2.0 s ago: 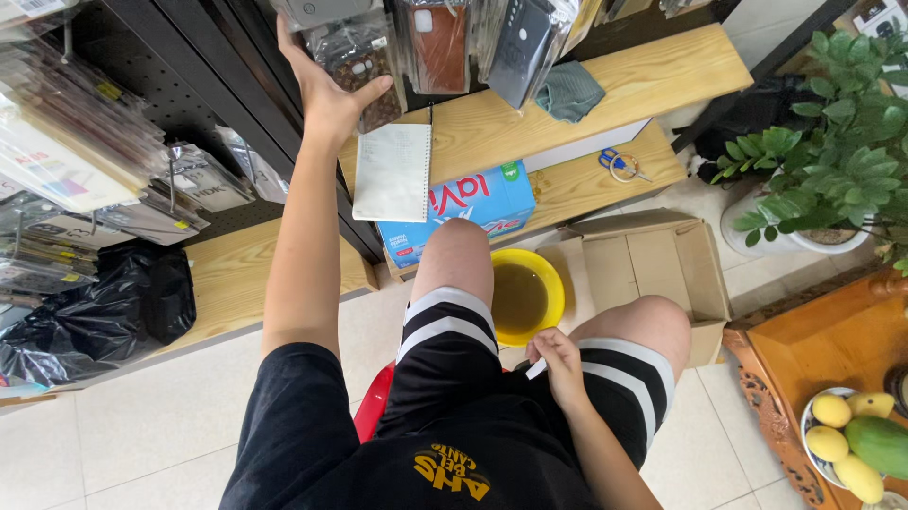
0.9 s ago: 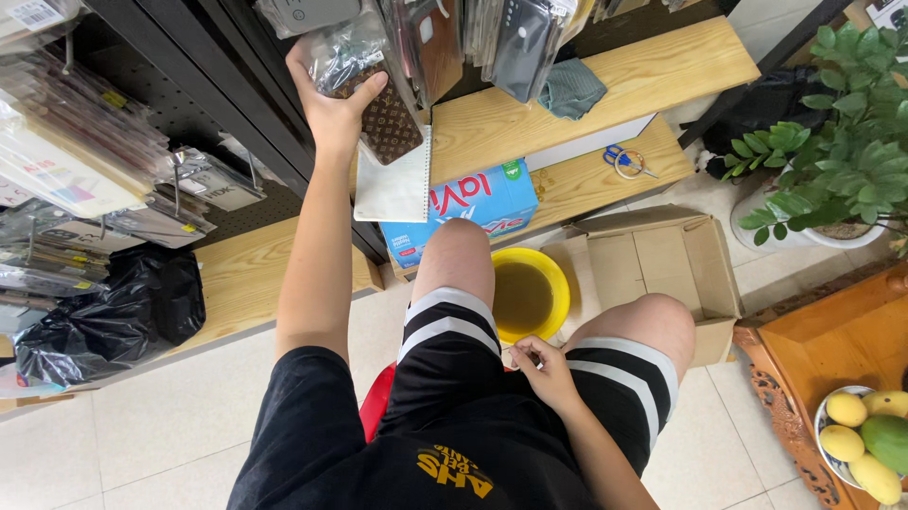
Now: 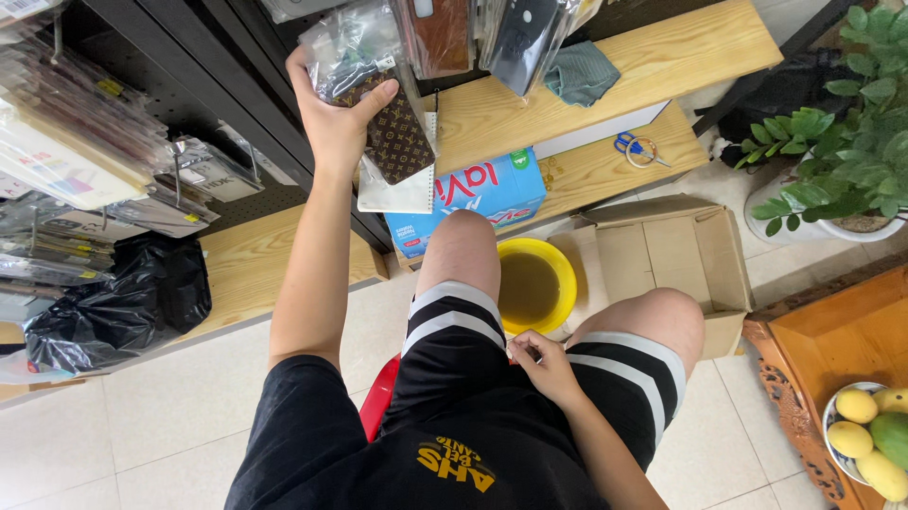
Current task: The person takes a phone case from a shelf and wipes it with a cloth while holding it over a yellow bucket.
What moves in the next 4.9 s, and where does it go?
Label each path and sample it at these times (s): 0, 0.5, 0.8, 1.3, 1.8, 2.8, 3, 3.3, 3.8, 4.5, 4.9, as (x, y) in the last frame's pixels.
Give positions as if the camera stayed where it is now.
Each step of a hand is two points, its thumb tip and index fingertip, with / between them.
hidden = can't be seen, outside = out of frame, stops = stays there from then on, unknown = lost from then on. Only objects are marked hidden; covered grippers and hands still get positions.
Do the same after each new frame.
brown patterned phone case in plastic sleeve: (387, 122) (402, 141) (451, 202) (553, 259) (539, 194) (482, 119) (495, 117) (522, 122) (547, 124) (525, 131) (501, 114)
stack of packaged phone cases: (372, 91) (388, 111) (451, 171) (563, 233) (540, 175) (505, 119) (504, 119) (528, 122) (544, 123) (546, 123) (556, 122)
left hand: (394, 83)/(323, 49) (414, 114)/(342, 68) (454, 155)/(416, 126) (542, 212)/(537, 214) (528, 149)/(510, 148) (506, 134)/(473, 124) (502, 131)/(466, 117) (524, 138)/(496, 113) (534, 131)/(513, 102) (523, 119)/(509, 115) (502, 131)/(485, 125)
right hand: (510, 346)/(512, 354) (509, 348)/(510, 355) (529, 324)/(529, 312) (650, 292)/(617, 264) (543, 214)/(586, 199) (515, 135)/(545, 141) (520, 136)/(537, 144) (534, 137)/(555, 147) (564, 133)/(571, 142) (573, 128)/(584, 146) (601, 120)/(602, 134)

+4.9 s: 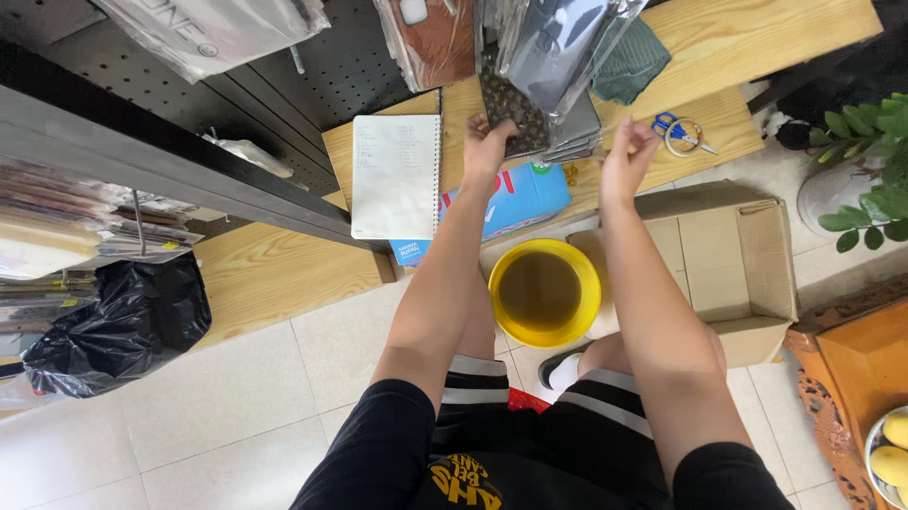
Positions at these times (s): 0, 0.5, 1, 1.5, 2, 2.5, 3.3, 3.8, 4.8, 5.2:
brown patterned phone case in plastic sleeve: (511, 111) (528, 135) (535, 132) (532, 150) (549, 221) (561, 300) (561, 343) (566, 332) (570, 326) (593, 326)
gray-green cloth: (631, 64) (618, 55) (641, 71) (702, 261) (694, 347) (670, 386) (639, 491) (624, 466) (617, 463) (638, 388)
left hand: (512, 133)/(492, 122) (536, 126)/(510, 111) (546, 133)/(519, 118) (557, 168)/(526, 153) (552, 223)/(542, 202) (569, 300)/(569, 277) (576, 322)/(589, 289) (582, 332)/(599, 305) (576, 335)/(590, 324) (594, 335)/(627, 310)
right hand: (633, 116)/(634, 128) (612, 110)/(602, 102) (646, 108)/(659, 91) (708, 228)/(718, 229) (714, 276)/(708, 265) (707, 295)/(687, 285) (574, 339)/(572, 311) (582, 322)/(581, 291) (590, 317)/(574, 299) (656, 282)/(632, 292)

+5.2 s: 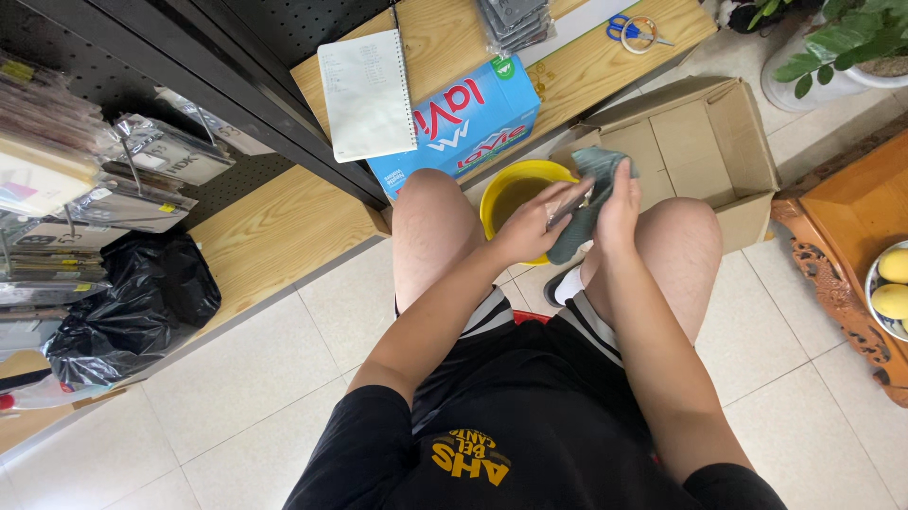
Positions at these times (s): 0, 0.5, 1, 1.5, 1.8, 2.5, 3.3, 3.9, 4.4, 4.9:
brown patterned phone case in plastic sleeve: (566, 207) (547, 228) (556, 221) (566, 213) (524, 202) (526, 226) (529, 214) (522, 207) stops
gray-green cloth: (593, 187) (592, 188) (551, 208) (605, 190) (622, 171) (587, 195) (586, 189) (553, 169) (558, 164) (551, 180)
left hand: (569, 216)/(594, 180) (572, 218)/(565, 173) (513, 212)/(500, 194) (552, 226)/(595, 197) (522, 200)/(530, 140) (546, 226)/(570, 184) (551, 223)/(573, 180) (528, 194)/(537, 151) (538, 198)/(546, 156) (530, 193)/(541, 153)
right hand: (621, 159)/(601, 175) (580, 169)/(589, 183) (533, 205)/(518, 191) (622, 162)/(608, 151) (612, 167)/(609, 156) (596, 171)/(571, 160) (598, 168)/(584, 159) (550, 196)/(556, 183) (561, 195)/(557, 180) (580, 181)/(560, 168)

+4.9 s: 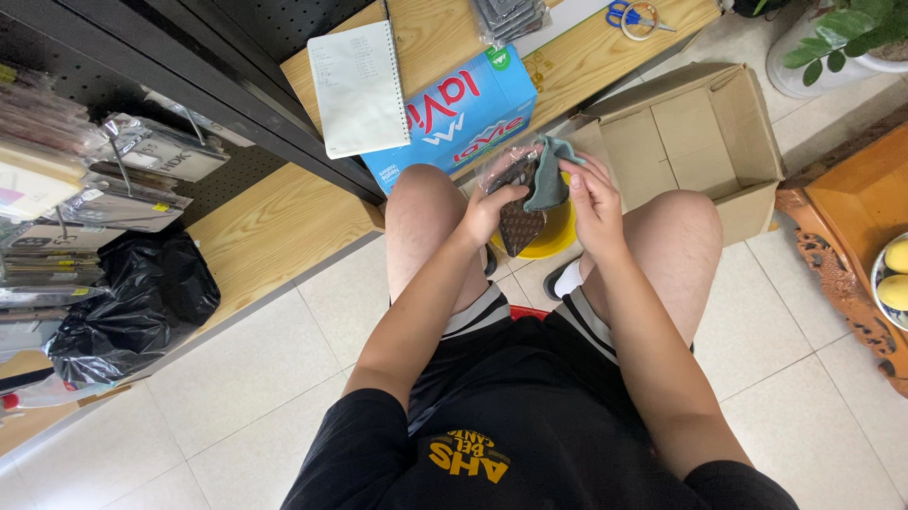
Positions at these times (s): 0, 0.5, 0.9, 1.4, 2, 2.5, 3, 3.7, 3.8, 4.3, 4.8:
brown patterned phone case in plastic sleeve: (518, 207) (524, 213) (521, 212) (517, 213) (514, 216) (517, 216) (518, 213) (531, 214) (528, 209) (560, 235) (559, 226)
gray-green cloth: (549, 173) (543, 168) (539, 167) (531, 171) (523, 178) (525, 173) (531, 173) (569, 181) (572, 185) (600, 181) (597, 186)
left hand: (528, 187)/(538, 145) (534, 185)/(530, 136) (531, 182)/(516, 126) (519, 178)/(501, 131) (516, 173)/(501, 139) (515, 173)/(502, 146) (528, 170)/(518, 149) (529, 182)/(524, 145) (542, 191)/(537, 147) (564, 257)/(597, 192) (562, 245)/(581, 188)
right hand: (578, 174)/(559, 161) (538, 195)/(544, 168) (532, 197)/(538, 170) (528, 197)/(532, 171) (525, 202)/(523, 182) (523, 199)/(520, 199) (526, 196)/(528, 196) (607, 166)/(597, 163) (624, 162)/(616, 159) (641, 155)/(634, 154) (631, 156)/(622, 155)

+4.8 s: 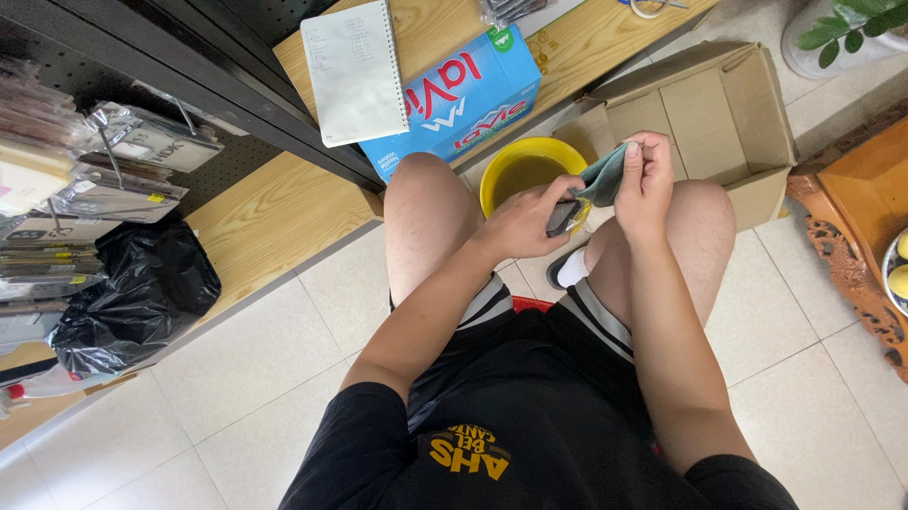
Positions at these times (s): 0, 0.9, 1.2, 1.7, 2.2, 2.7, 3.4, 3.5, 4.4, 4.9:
brown patterned phone case in plastic sleeve: (563, 217) (531, 225) (531, 229) (526, 218) (519, 206) (520, 216) (518, 177) (515, 178) (519, 194) (551, 185)
gray-green cloth: (603, 176) (594, 183) (601, 178) (590, 188) (562, 167) (585, 170) (588, 156) (592, 170) (580, 147) (617, 153)
left hand: (565, 236)/(586, 177) (561, 221)/(574, 179) (556, 218)/(577, 174) (546, 205)/(575, 165) (522, 179)/(548, 140) (521, 164)/(540, 157) (494, 133)/(511, 121) (517, 146)/(512, 117) (562, 213)/(576, 174) (566, 195)/(580, 147)
right hand: (639, 144)/(630, 142) (636, 144)/(629, 142) (644, 143)/(637, 141) (638, 146)/(633, 144) (583, 188)/(572, 176) (564, 182)/(558, 161) (600, 146)/(585, 158) (621, 139)/(611, 158) (568, 169)/(604, 148) (642, 148)/(611, 151)

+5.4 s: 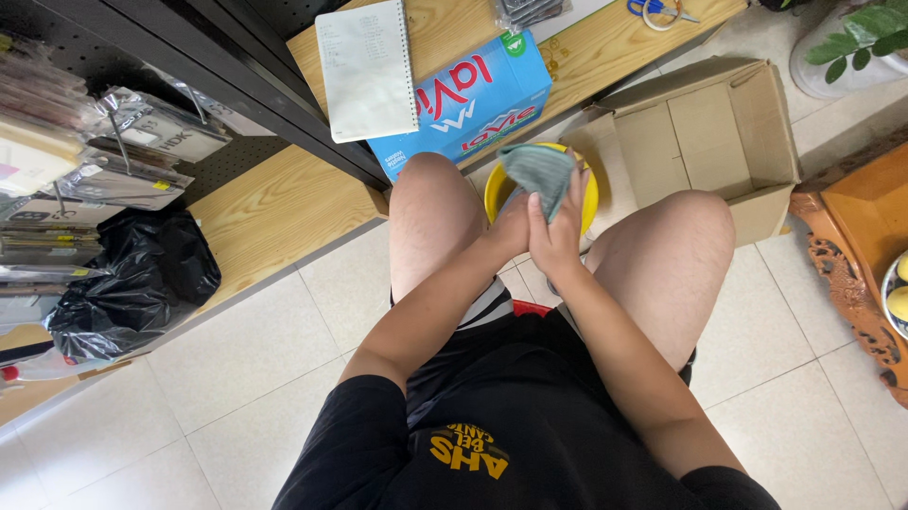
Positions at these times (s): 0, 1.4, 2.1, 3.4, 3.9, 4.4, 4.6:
brown patterned phone case in plastic sleeve: hidden (572, 208) hidden (535, 202) (526, 199) (516, 196) (528, 192)
gray-green cloth: (539, 173) (610, 154) (532, 174) (590, 145) (551, 179) (561, 170) (593, 155)
left hand: (555, 203)/(551, 179) (569, 212)/(603, 188) (553, 208)/(561, 168) (566, 220)/(594, 193) (537, 179)/(549, 139) (563, 224)/(565, 218) (563, 222)/(584, 210)
right hand: (535, 193)/(543, 162) (627, 151)/(608, 144) (527, 198)/(523, 165) (598, 159)/(577, 154) (548, 198)/(554, 172) (566, 186)/(553, 166) (605, 158)/(582, 178)

